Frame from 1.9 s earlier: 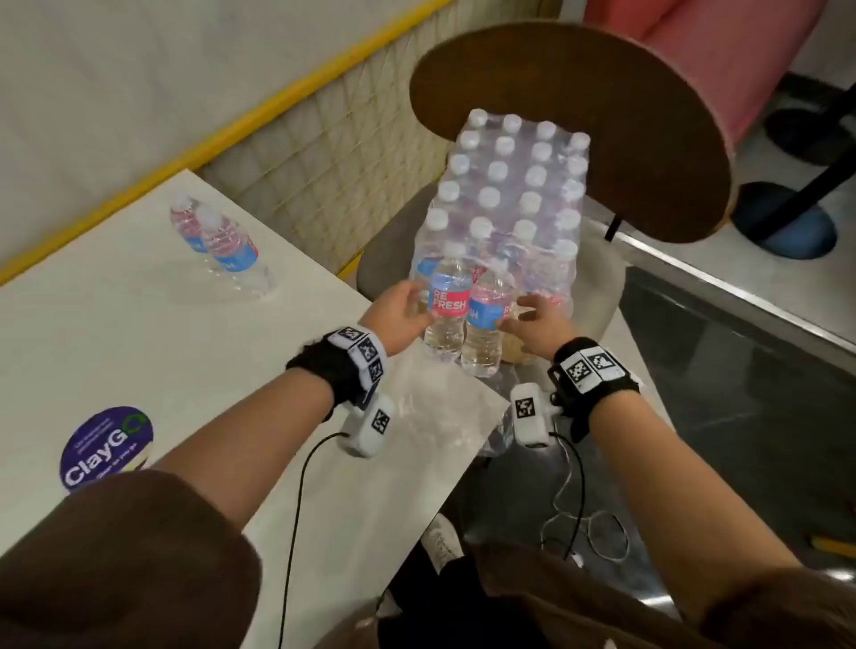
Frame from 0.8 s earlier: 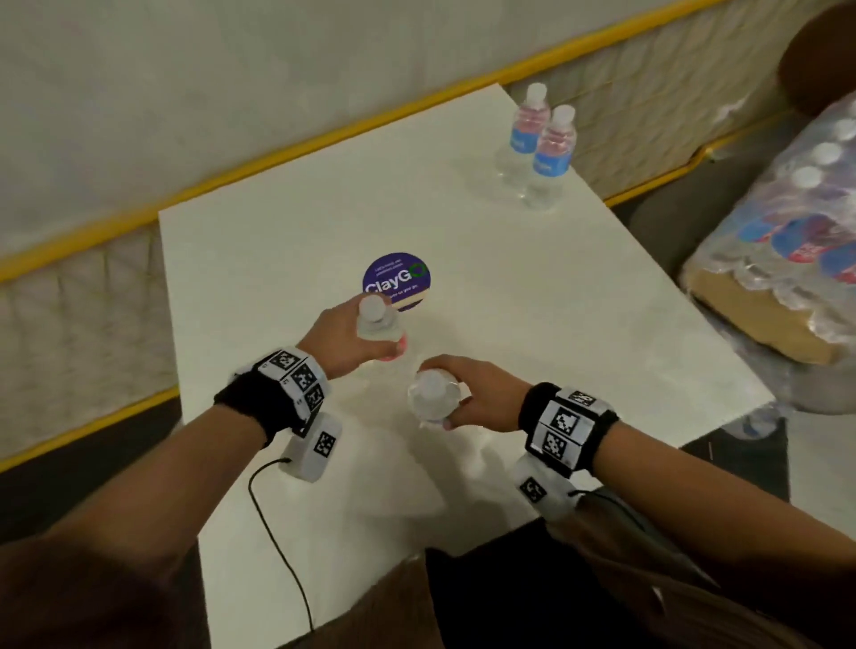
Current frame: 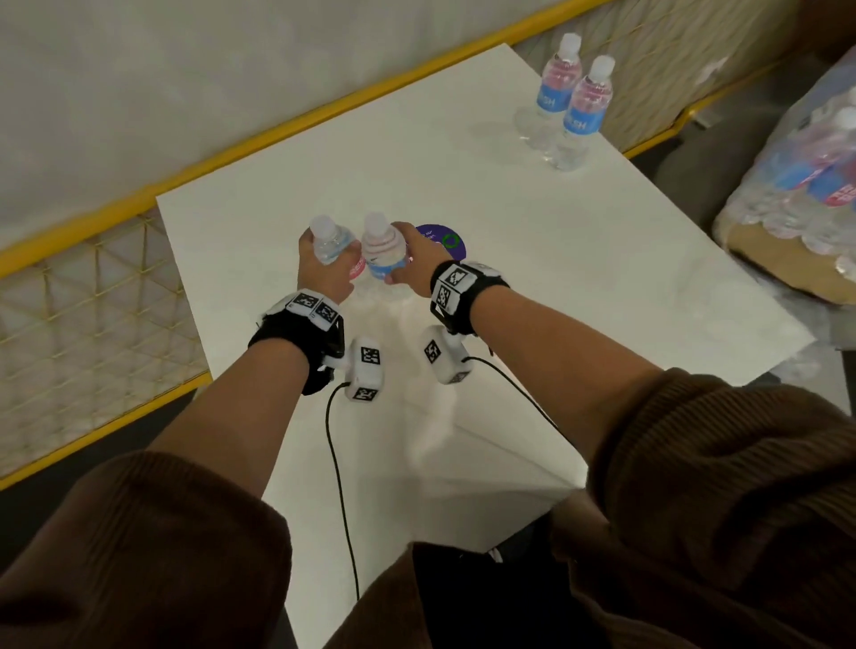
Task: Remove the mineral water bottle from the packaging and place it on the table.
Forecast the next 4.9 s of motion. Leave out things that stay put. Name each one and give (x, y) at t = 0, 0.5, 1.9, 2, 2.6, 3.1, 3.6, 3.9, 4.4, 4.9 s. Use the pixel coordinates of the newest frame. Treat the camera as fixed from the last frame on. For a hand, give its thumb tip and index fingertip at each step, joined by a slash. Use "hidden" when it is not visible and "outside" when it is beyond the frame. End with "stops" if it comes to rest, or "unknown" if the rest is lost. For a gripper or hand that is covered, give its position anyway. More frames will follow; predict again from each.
small water bottle: outside outside (777, 212) (760, 210) (524, 261) (337, 306) (308, 276) (308, 276) hidden hidden
small water bottle: (807, 162) (807, 162) (807, 162) (807, 162) (779, 205) (438, 307) (380, 278) stops
small water bottle: outside outside outside outside outside outside outside outside outside (776, 213)
left hand: (365, 244)/(335, 230) (389, 297)/(376, 293) (814, 237)/(787, 197) (795, 235)/(764, 201) (560, 273)/(523, 249) (374, 310)/(331, 299) (337, 312)/(290, 298) (481, 334)/(483, 332) (715, 239)/(717, 212) (826, 247)/(806, 188)
right hand: (384, 278)/(393, 229) (442, 281)/(455, 246) (830, 204)/(822, 182) (844, 184)/(830, 184) (752, 204)/(805, 180) (427, 325)/(439, 279) (384, 303)/(402, 248) (525, 312)/(531, 289) (839, 211)/outside (806, 196)/(825, 168)

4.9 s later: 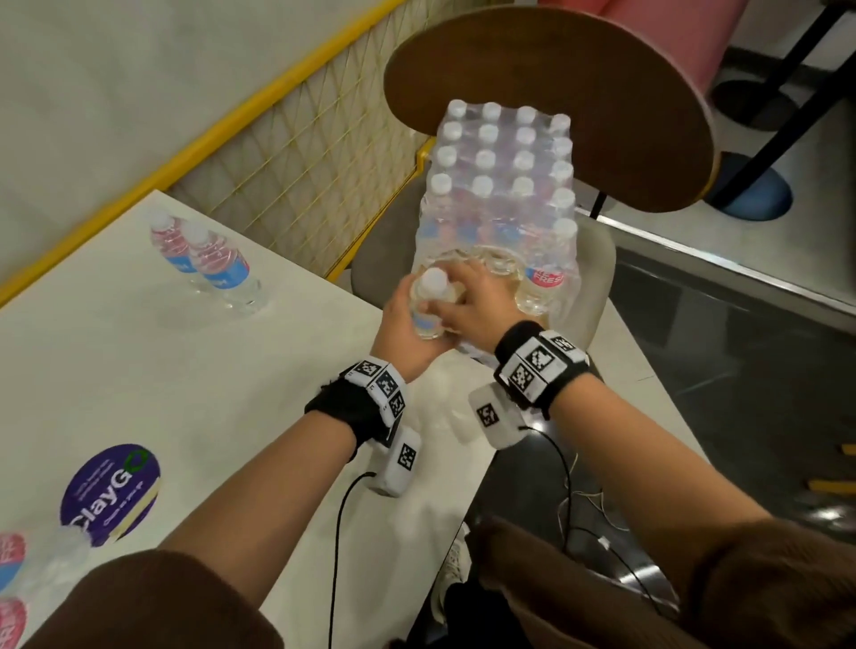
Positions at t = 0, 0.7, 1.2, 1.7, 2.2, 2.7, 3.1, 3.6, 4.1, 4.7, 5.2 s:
small water bottle: (431, 302) (340, 359) (173, 464) (92, 513) (70, 534) hidden hidden hidden hidden (79, 536) (79, 536)
small water bottle: (548, 268) (548, 261) (277, 477) (50, 606) outside stops
small water bottle: hidden hidden hidden hidden hidden hidden (474, 230) (476, 218) (441, 283) (370, 360) (184, 550)
small water bottle: hidden hidden hidden hidden hidden hidden (518, 223) (518, 223) (507, 226) (482, 270) (281, 536)
left hand: (464, 338)/(430, 285) (362, 373)/(330, 340) (182, 451)/(169, 437) (1, 536)/(51, 497) (27, 523)/(23, 508) (182, 473)/(179, 436) (434, 339)/(431, 294) (438, 305)/(422, 241) (457, 316)/(443, 268) (400, 379)/(372, 339) (231, 556)/(193, 503)
right hand: (422, 303)/(430, 267) (517, 263)/(567, 263) (266, 518)/(269, 447) outside/(40, 576) outside/(52, 613) (269, 530)/(272, 478) (450, 366)/(458, 337) (460, 226)/(471, 222) (479, 273)/(481, 273) (468, 270)/(476, 252) (269, 572)/(235, 541)

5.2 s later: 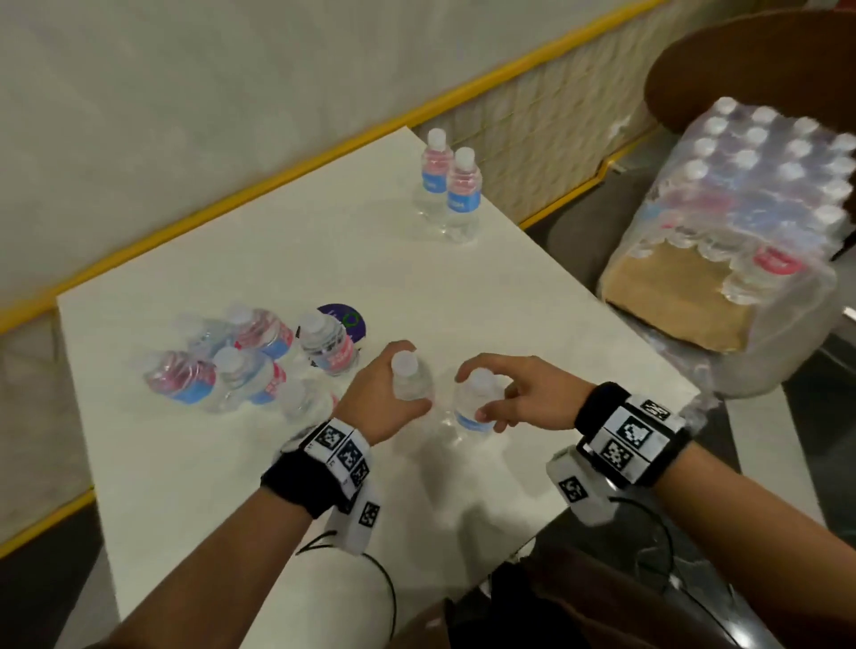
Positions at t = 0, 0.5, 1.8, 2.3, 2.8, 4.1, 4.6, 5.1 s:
small water bottle: (411, 379) hidden hidden (384, 385) stops
small water bottle: (476, 403) (405, 433) stops
small water bottle: (782, 257) (782, 257) (718, 258) (509, 309) hidden (450, 294) stops
small water bottle: (673, 205) (673, 205) (673, 205) (673, 205) (673, 205) (601, 291) (532, 333) (478, 331)
small water bottle: hidden hidden (777, 201) (777, 201) (777, 201) (777, 200) (746, 248) (568, 397)
left hand: (435, 401)/(418, 352) (438, 365)/(446, 327) (706, 270)/(661, 231) (533, 302)/(538, 292) (539, 283)/(533, 262) (638, 301)/(618, 270) (549, 335)/(563, 325) (535, 313)/(523, 289)
right hand: (477, 417)/(458, 384) (442, 435)/(436, 381) (714, 271)/(729, 269) (675, 241)/(695, 222) (665, 221)/(683, 232) (736, 234)/(749, 230) (732, 255)/(737, 256) (555, 404)/(537, 380)

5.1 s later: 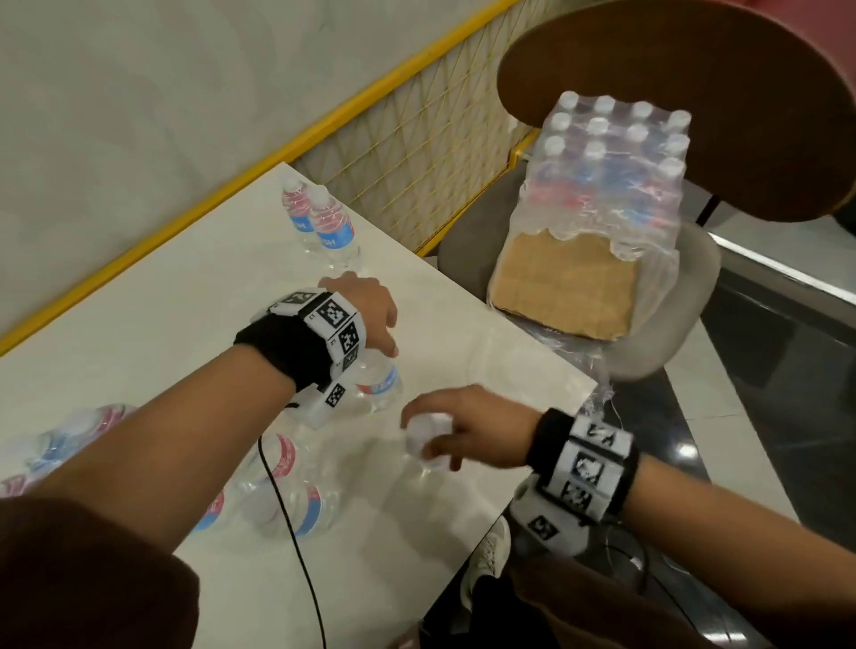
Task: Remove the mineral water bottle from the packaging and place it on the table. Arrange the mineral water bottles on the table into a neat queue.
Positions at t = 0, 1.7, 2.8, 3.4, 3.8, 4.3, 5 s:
small water bottle: (294, 507) (294, 507) (294, 507) (294, 507) (294, 507) (294, 507) (267, 519)
small water bottle: (429, 442) hidden hidden hidden hidden (324, 452) (324, 452)
small water bottle: (583, 186) (568, 208) (520, 275) (437, 396) (375, 424) (364, 435) (364, 435)
small water bottle: (546, 181) (546, 181) (556, 194) (470, 351) (409, 412) stops
left hand: (401, 350)/(392, 324) (549, 260)/(528, 217) (551, 286)/(530, 263) (449, 425)/(436, 384) (389, 445)/(374, 400) (231, 431)/(226, 387) (157, 548)/(113, 514)
right hand: (424, 449)/(404, 427) (567, 207)/(562, 212) (576, 211)/(582, 201) (469, 364)/(456, 328) (402, 434)/(395, 384) (404, 518)/(418, 481) (261, 566)/(296, 489)

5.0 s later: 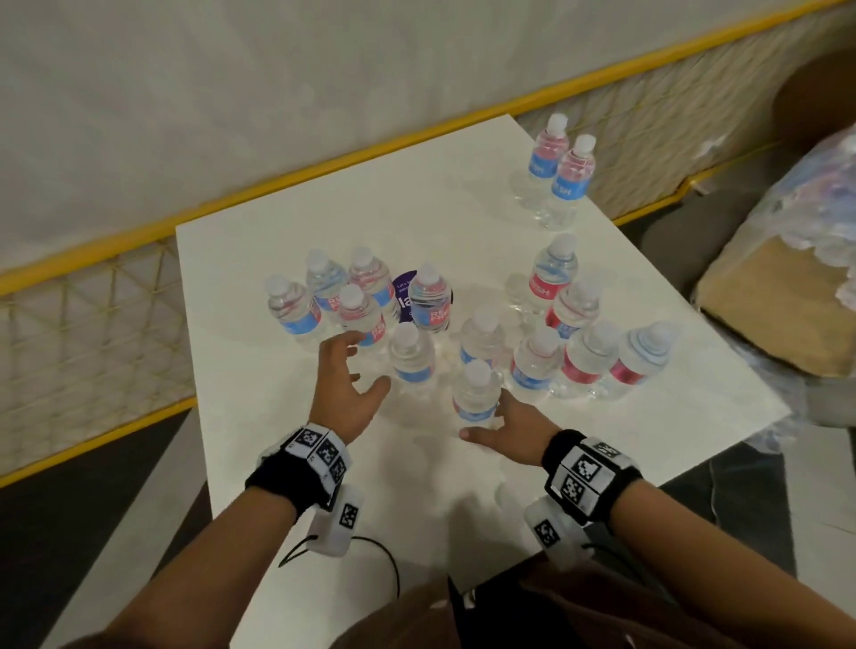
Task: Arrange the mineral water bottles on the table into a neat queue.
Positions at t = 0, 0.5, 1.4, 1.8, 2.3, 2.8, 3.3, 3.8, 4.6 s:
small water bottle: (297, 312) (297, 312) (294, 309) (296, 329) stops
small water bottle: (412, 356) (396, 365) (316, 373) (316, 373) hidden hidden hidden hidden hidden
small water bottle: (481, 341) (481, 341) (481, 341) (481, 341) (489, 346) (404, 418) hidden hidden hidden
small water bottle: (476, 395) (437, 392) (357, 400) (357, 400) hidden hidden hidden hidden hidden
small water bottle: (535, 361) (535, 361) (535, 361) (535, 361) (534, 363) (471, 370) hidden hidden hidden
small water bottle: (587, 359) (587, 359) (587, 359) (587, 359) (587, 359) (587, 359) (587, 359) (529, 382) hidden
small water bottle: (638, 357) (638, 357) (638, 357) (638, 357) (638, 357) (638, 357) (638, 357) (593, 375) (425, 420)
left hand: (389, 379)/(364, 339) (404, 392)/(395, 342) (305, 302)/(297, 287) (313, 304)/(291, 262) (502, 353)/(512, 311) (398, 428)/(429, 407) (557, 361)/(556, 324) (551, 383)/(563, 356) (456, 341)/(465, 315)
right hand: (458, 429)/(482, 387) (420, 426)/(450, 369) (377, 373)/(395, 315) (397, 380)/(398, 361) (502, 403)/(540, 402) (459, 397)/(486, 377) (554, 435)/(559, 431) (571, 400)/(596, 354) (459, 439)/(469, 393)

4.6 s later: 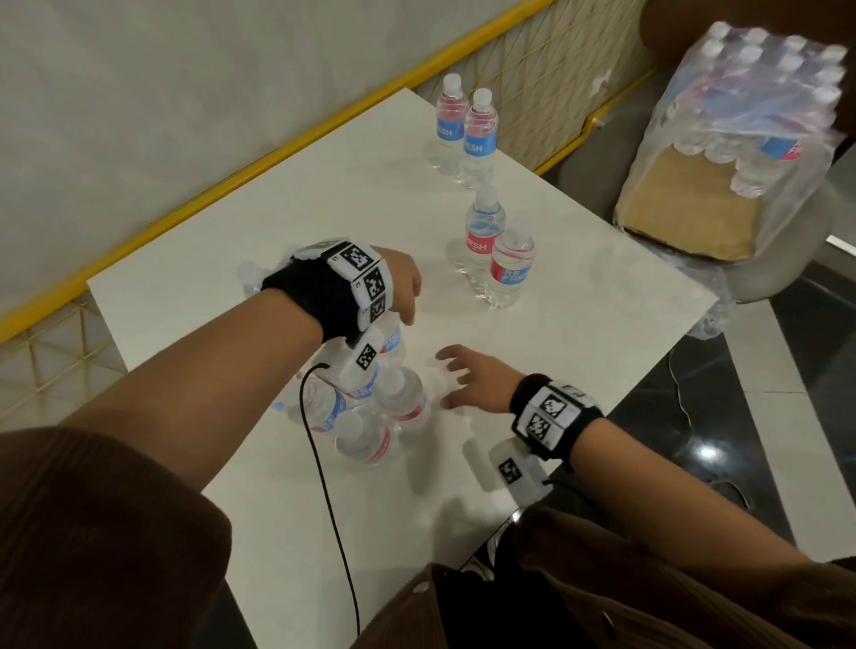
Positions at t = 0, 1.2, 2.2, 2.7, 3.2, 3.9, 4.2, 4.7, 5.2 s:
small water bottle: (483, 230) (426, 309) hidden hidden hidden hidden hidden hidden hidden
small water bottle: (510, 264) (440, 354) hidden hidden hidden hidden hidden hidden hidden
small water bottle: (780, 147) (780, 147) (780, 147) (780, 147) (781, 143) (681, 188) (682, 186) (590, 198) (464, 269)
small water bottle: hidden hidden (768, 99) (768, 99) (768, 99) (773, 98) (742, 138) (710, 193) (506, 304)
left hand: (410, 313)/(413, 287) (435, 292)/(444, 275) (595, 283)/(581, 265) (700, 149)/(698, 128) (720, 144)/(719, 107) (737, 154)/(713, 146) (731, 175)/(717, 169) (632, 197)/(607, 184) (467, 256)/(471, 241)
right hand: (440, 405)/(437, 360) (441, 375)/(432, 323) (561, 348)/(551, 326) (708, 216)/(721, 188) (739, 175)/(738, 178) (731, 150)/(742, 124) (729, 168)/(727, 149) (705, 190)/(698, 174) (501, 324)/(478, 295)

